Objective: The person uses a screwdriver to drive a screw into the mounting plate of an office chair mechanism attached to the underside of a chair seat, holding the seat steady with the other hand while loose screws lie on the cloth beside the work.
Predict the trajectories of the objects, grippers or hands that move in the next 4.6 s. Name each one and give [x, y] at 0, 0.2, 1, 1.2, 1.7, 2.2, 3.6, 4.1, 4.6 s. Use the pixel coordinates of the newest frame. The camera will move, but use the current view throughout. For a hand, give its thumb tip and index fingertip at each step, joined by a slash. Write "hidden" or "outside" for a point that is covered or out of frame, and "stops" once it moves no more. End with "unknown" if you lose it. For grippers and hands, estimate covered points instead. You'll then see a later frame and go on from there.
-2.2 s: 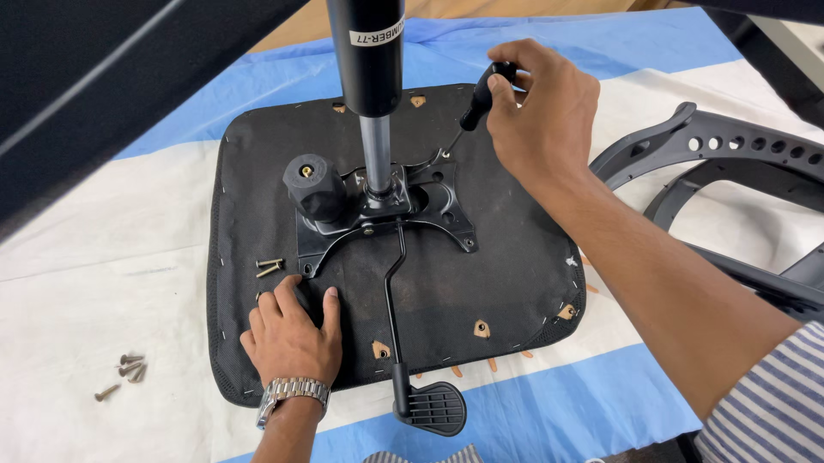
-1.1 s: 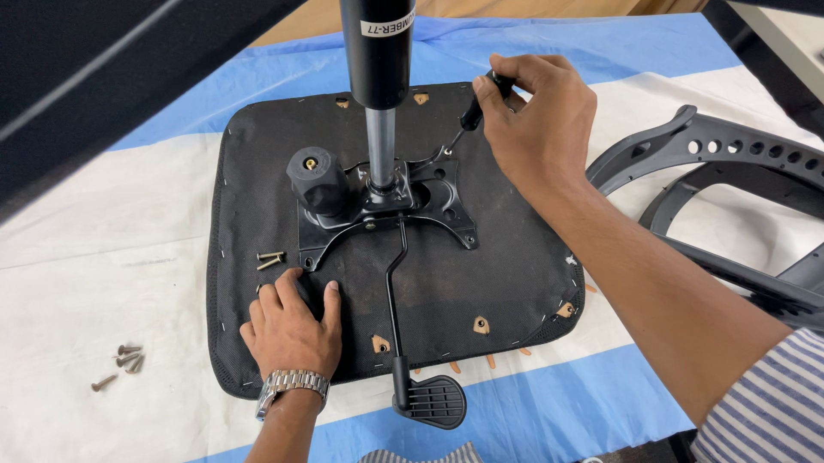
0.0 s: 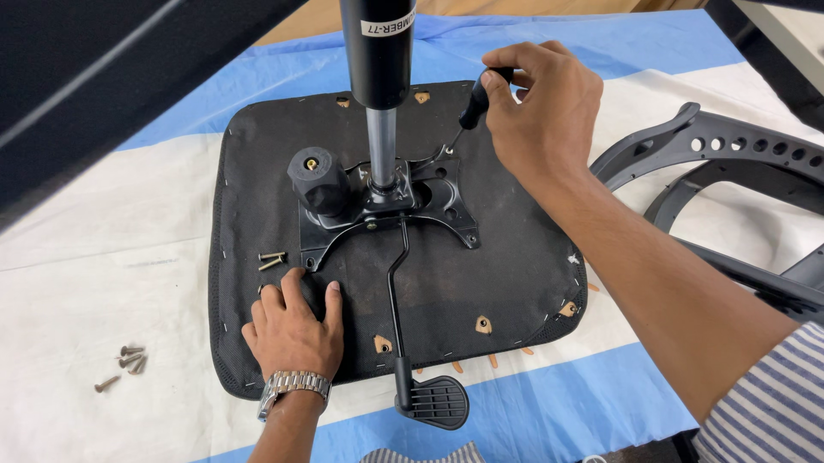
right hand: [491, 78]/[493, 63] [498, 73]/[501, 47] [486, 77]/[481, 61] [484, 87]/[491, 80] [486, 72]/[494, 50] [488, 78]/[495, 47] [482, 85]/[487, 80] [485, 81]/[477, 66] [484, 84]/[485, 78]

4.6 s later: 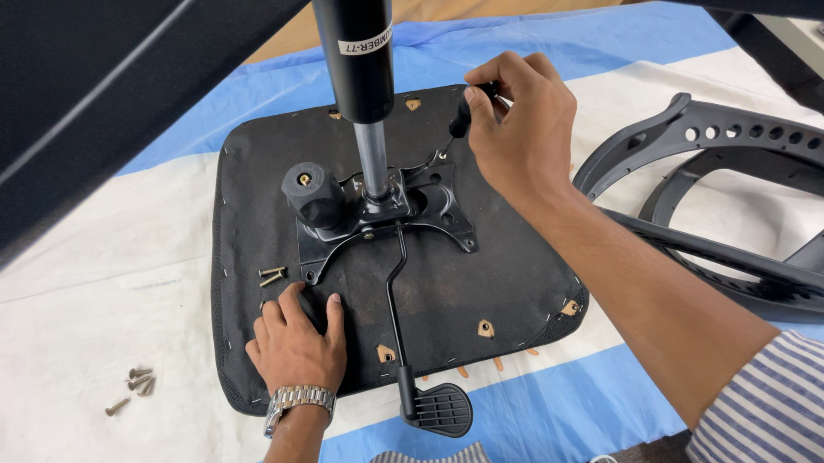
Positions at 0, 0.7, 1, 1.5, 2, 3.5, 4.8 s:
left hand: [334, 301]/[297, 288] [334, 297]/[297, 286] [335, 298]/[300, 287] [335, 297]/[303, 285] [331, 296]/[298, 286] [329, 291]/[298, 282] [408, 297]/[308, 236]
right hand: [472, 88]/[473, 82] [466, 91]/[467, 73] [458, 98]/[469, 84] [472, 107]/[468, 92] [493, 104]/[499, 74] [465, 102]/[470, 90] [483, 101]/[496, 94]

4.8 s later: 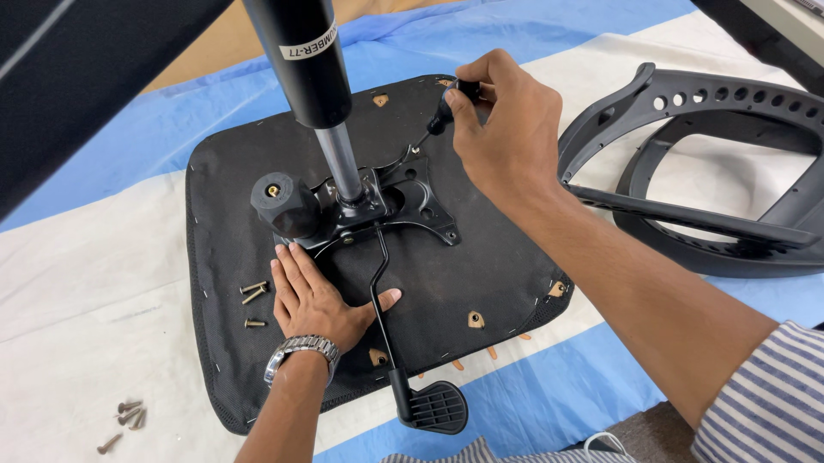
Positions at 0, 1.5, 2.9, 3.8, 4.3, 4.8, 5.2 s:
black-handled screwdriver: [442, 117] [422, 119] [442, 105] [447, 104] stops
right hand: [450, 91]/[463, 82] [425, 99]/[426, 71] [462, 77]/[464, 48] [472, 75]/[475, 48] stops

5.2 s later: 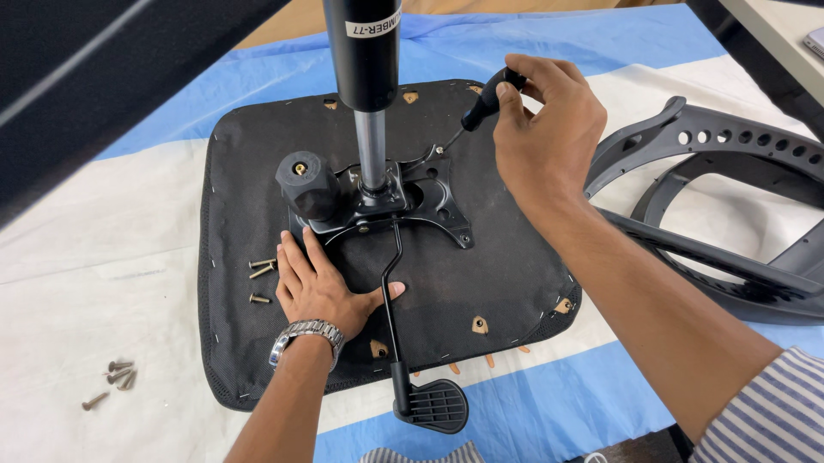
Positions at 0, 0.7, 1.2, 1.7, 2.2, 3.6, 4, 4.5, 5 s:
black-handled screwdriver: [478, 113] [475, 110] [462, 108] stops
right hand: [504, 86]/[509, 59] [502, 83]/[508, 57] [481, 81]/[482, 54] [468, 84]/[483, 49] [471, 72]/[480, 65] [475, 59]/[486, 57] [481, 55]/[484, 56] [479, 69]/[485, 57] [475, 68]/[482, 74]

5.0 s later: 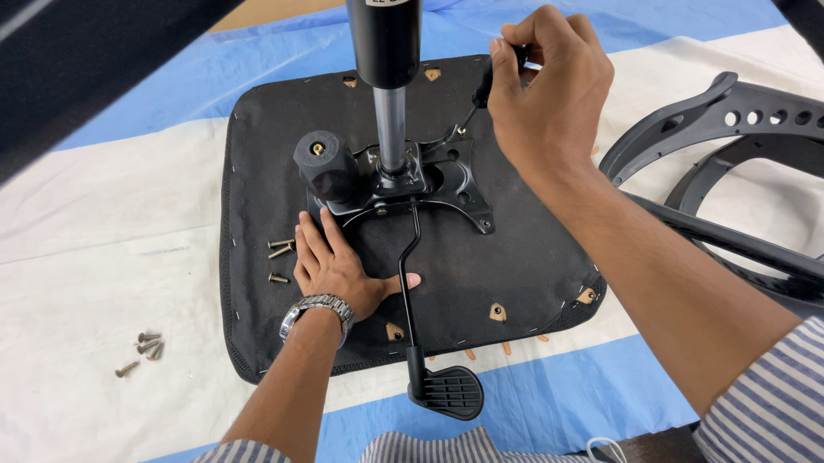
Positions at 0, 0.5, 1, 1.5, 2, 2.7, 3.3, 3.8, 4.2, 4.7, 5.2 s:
black-handled screwdriver: [485, 89] [499, 87] [478, 87] [485, 86] [462, 100] [471, 95] [488, 89] stops
right hand: [502, 43]/[510, 49] [528, 44]/[542, 30] [488, 40]/[499, 38] [507, 48]/[506, 31] [460, 82]/[457, 66] [479, 74]/[479, 64] [507, 50]/[512, 44] [508, 48]/[512, 33] [515, 54]/[511, 42] [500, 54]/[510, 52] [505, 55]/[512, 40]

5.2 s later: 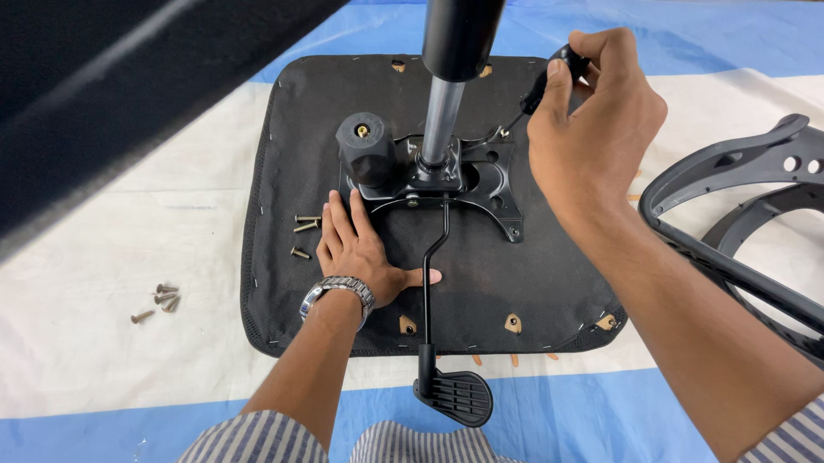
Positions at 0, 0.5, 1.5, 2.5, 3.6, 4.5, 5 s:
right hand: [564, 63]/[574, 49] [518, 82]/[545, 78] [543, 73]/[551, 62] [559, 56]/[574, 60] [534, 58]/[551, 63] [556, 43]/[563, 47] [568, 46]/[582, 33]

